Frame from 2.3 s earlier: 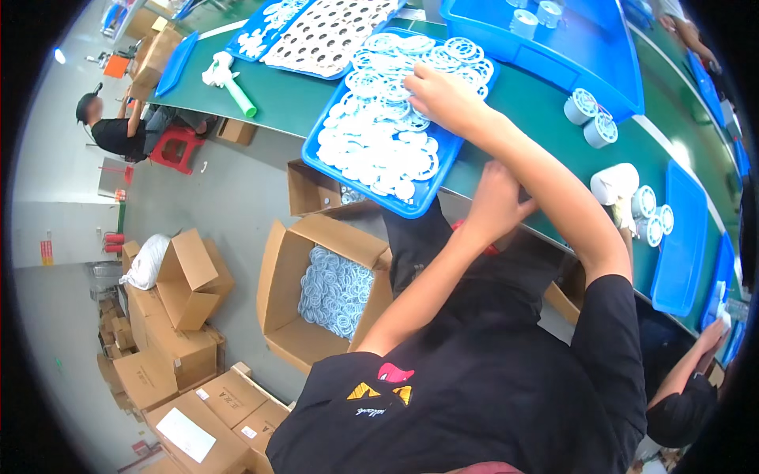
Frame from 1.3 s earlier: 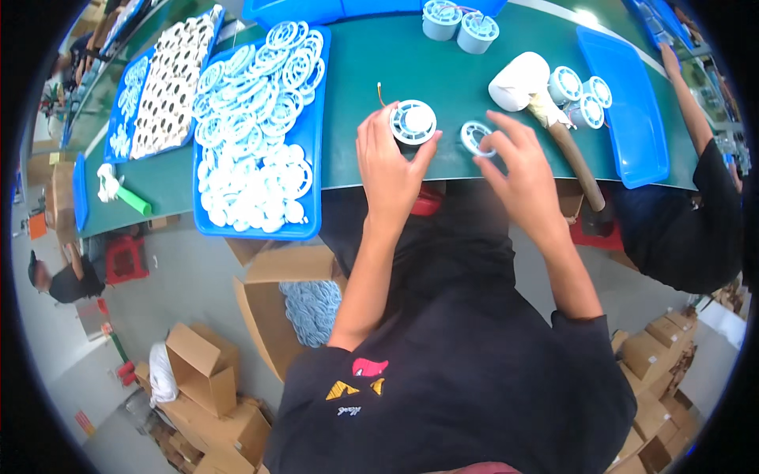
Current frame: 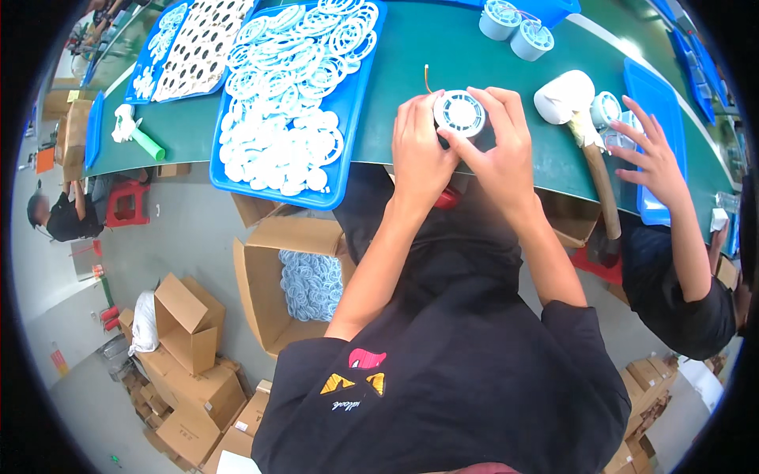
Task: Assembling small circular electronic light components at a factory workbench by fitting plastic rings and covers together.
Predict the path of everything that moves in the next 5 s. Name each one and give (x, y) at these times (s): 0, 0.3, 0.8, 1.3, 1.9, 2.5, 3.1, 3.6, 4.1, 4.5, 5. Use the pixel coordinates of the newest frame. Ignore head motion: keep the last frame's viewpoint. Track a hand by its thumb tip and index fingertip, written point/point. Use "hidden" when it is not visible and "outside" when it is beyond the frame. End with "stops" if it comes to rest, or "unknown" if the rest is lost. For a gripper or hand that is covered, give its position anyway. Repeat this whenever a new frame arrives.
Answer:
mallet with white wrapped head: (581, 128) (581, 128) (581, 128) (581, 128) (595, 118) (586, 119) (555, 113) (560, 86) (549, 83) (569, 140) (589, 138)
light blue cylindrical housing with wire: (458, 116) (455, 116) (448, 114) (441, 114) (477, 112) (491, 112) (499, 117) (498, 118) (502, 117) (665, 156) (657, 149)
light blue spoked ring cover: (459, 113) (456, 113) (449, 111) (441, 112) (479, 111) (492, 110) (501, 115) (500, 115) (502, 115) (668, 156) (664, 149)
left hand: (464, 133)/(441, 97) (470, 131)/(443, 99) (472, 133)/(439, 100) (458, 128)/(427, 90) (492, 135)/(474, 87) (495, 134)/(465, 72) (506, 136)/(471, 73) (507, 143)/(468, 71) (509, 144)/(483, 74) (657, 174)/(674, 138) (592, 108)/(592, 81)
right hand: (446, 134)/(472, 95) (442, 131)/(469, 94) (434, 130)/(459, 94) (435, 133)/(456, 101) (593, 128)/(585, 121) (586, 126)/(565, 135) (561, 117)/(547, 115) (568, 90)/(553, 102) (546, 99)/(557, 94) (561, 175)/(581, 151) (576, 146)/(601, 127)

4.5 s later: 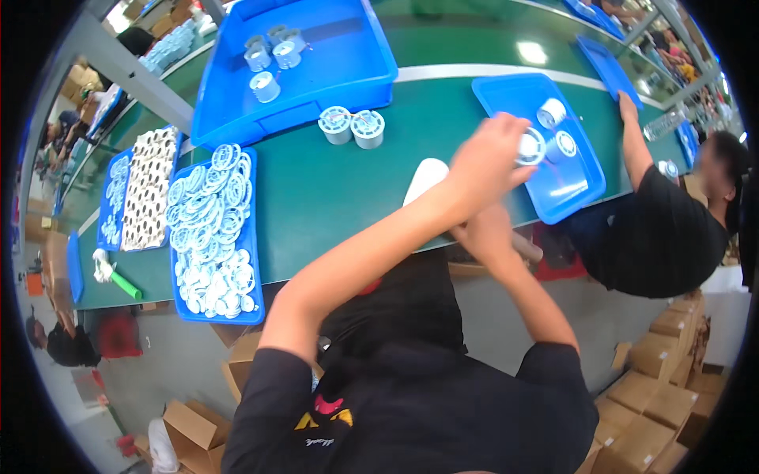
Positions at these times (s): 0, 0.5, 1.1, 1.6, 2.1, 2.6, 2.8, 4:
mallet with white wrapped head: (436, 190) (451, 179) (452, 165) stops
light blue cylindrical housing with wire: (368, 128) (368, 128) (356, 171) (345, 199) (352, 200) stops
left hand: (527, 170)/(526, 126) (430, 157)/(419, 133) (376, 184)/(336, 149) (371, 212)/(319, 169) (371, 214)/(347, 177) (378, 212)/(342, 182) (378, 213)/(343, 181) (372, 219)/(343, 186)
right hand: (445, 223)/(454, 192) (447, 191)/(461, 161) (344, 157)/(353, 153) (324, 156)/(337, 164) (339, 152)/(350, 149) (255, 257)/(242, 248) (246, 245)/(241, 233) (249, 285)/(242, 278)

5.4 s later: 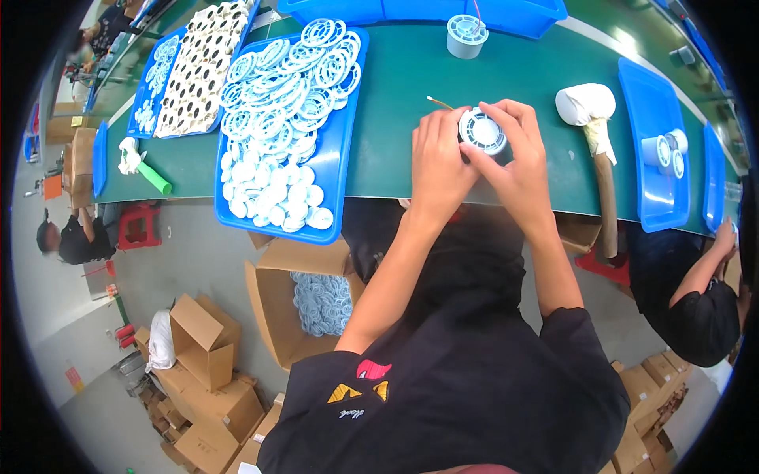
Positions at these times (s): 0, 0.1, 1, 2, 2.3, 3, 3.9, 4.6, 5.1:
mallet with white wrapped head: (596, 136) (596, 136) (596, 136) (592, 119) (574, 133) (577, 130) (563, 87) (542, 119) (542, 119)
light blue cylindrical housing with wire: (482, 132) (481, 133) (479, 133) (480, 132) (479, 133) (484, 137) (488, 134) (521, 165) (656, 190)
light blue spoked ring cover: (483, 129) (483, 131) (480, 131) (482, 129) (481, 131) (486, 136) (489, 132) (525, 157) (658, 188)
small white round cap: (483, 129) (483, 131) (481, 131) (482, 129) (481, 131) (486, 136) (490, 132) (528, 156) hidden
left hand: (478, 149)/(467, 112) (478, 148)/(466, 112) (488, 152)/(467, 114) (495, 156)/(471, 107) (491, 161)/(477, 107) (492, 154)/(460, 91) (491, 156)/(461, 84) (517, 192)/(513, 131) (480, 52)/(440, 8)
right hand: (467, 149)/(483, 107) (467, 150)/(483, 109) (462, 145)/(485, 110) (588, 133)/(597, 119) (584, 137)/(561, 150) (574, 135)/(559, 146) (565, 90)/(556, 107) (514, 186)/(541, 126) (651, 186)/(675, 182)

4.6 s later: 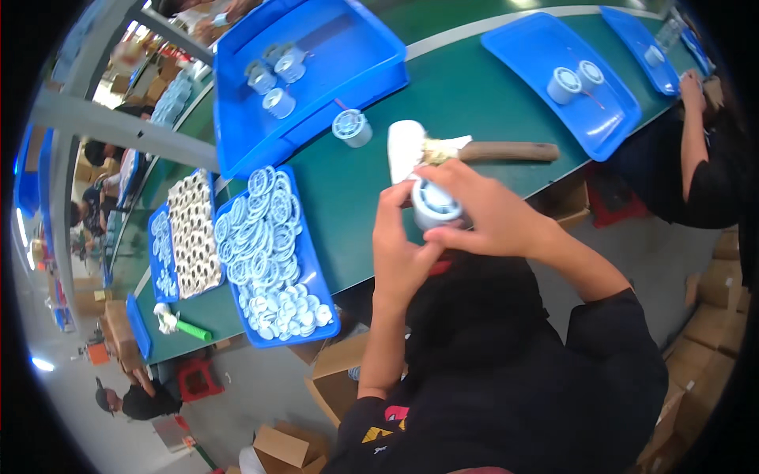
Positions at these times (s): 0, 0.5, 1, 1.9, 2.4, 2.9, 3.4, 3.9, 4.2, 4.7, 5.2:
light blue cylindrical housing with wire: (436, 204) (595, 118) stops
light blue cylindrical housing with wire: (351, 128) (351, 130) (367, 202) (391, 200) (392, 200) (389, 205) (396, 208) (387, 206) (387, 209) (390, 218) (391, 221)
light blue spoked ring cover: (436, 196) (597, 114) stops
light blue spoked ring cover: hidden hidden hidden hidden hidden hidden hidden (462, 103) (464, 105) (387, 216) (388, 219)
left hand: (452, 224)/(415, 183) (375, 131)/(331, 114) (389, 199)/(359, 184) (412, 212)/(372, 189) (415, 208)/(373, 190) (393, 211)/(376, 190) (412, 208)/(375, 180) (409, 213)/(374, 194) (409, 216)/(372, 199) (404, 226)/(375, 207) (403, 224)/(376, 217)
right hand: (436, 225)/(427, 166) (588, 119)/(606, 95) (360, 188)/(358, 181) (314, 249)/(307, 242) (322, 257)/(307, 252) (385, 223)/(364, 198) (295, 210)/(294, 199) (471, 102)/(466, 86) (462, 118)/(463, 93) (389, 234)/(381, 196) (384, 237)/(387, 202)

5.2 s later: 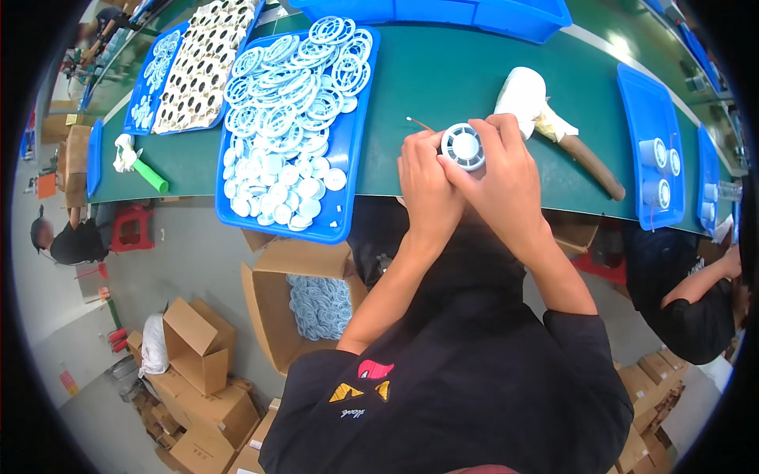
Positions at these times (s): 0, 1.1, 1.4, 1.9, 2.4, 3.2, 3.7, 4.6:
mallet with white wrapped head: (549, 123) (571, 113) (532, 138) (543, 130) (552, 95) (531, 94) (537, 102) (537, 102)
light blue cylindrical housing with wire: (463, 149) (463, 147) (467, 143) (466, 136) (468, 138) (475, 150) (645, 107) (647, 115)
light blue spoked ring cover: (464, 146) (467, 143) (466, 139) (463, 130) (464, 133) (469, 147) (540, 130) (652, 114)
small white round cap: (464, 146) (465, 145) (468, 142) (467, 134) (469, 136) (479, 148) hidden hidden
left hand: (463, 158)/(444, 136) (486, 168)/(447, 129) (480, 169)/(444, 110) (475, 158)/(444, 104) (481, 159)/(434, 96) (487, 173)/(470, 128) (529, 78)/(518, 37) outside
right hand: (447, 161)/(474, 129) (568, 135)/(559, 133) (540, 159)/(540, 158) (555, 149)/(547, 156) (564, 107)/(556, 127) (533, 111)/(542, 78) (643, 106)/(659, 93) outside

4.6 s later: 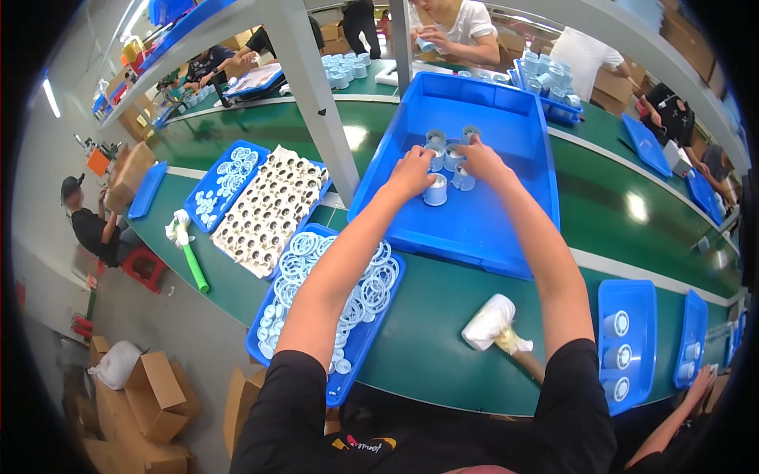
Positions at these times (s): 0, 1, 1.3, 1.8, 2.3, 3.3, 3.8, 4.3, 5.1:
bunch of three light blue housings: (434, 169) (437, 169) (447, 168) (437, 170) (433, 173) (447, 288) (449, 297) stops
bunch of four light blue housings: (463, 162) (483, 176) (508, 180) (583, 242) (603, 353) (542, 400) (528, 411) (421, 360) (426, 340)
left hand: (433, 179)/(433, 152) (433, 169)/(439, 146) (441, 171)/(439, 137) (426, 171)/(434, 155) (426, 167)/(428, 157) (432, 268)/(436, 252) (413, 296)/(402, 269) (429, 375)/(403, 317) (437, 344)/(437, 316)
right hand: (464, 162)/(452, 149) (484, 174)/(477, 171) (509, 184)/(503, 174) (571, 244)/(570, 230) (584, 337)/(589, 328) (556, 382)/(567, 352) (543, 393)/(552, 365) (437, 339)/(432, 321) (462, 358)/(478, 340)

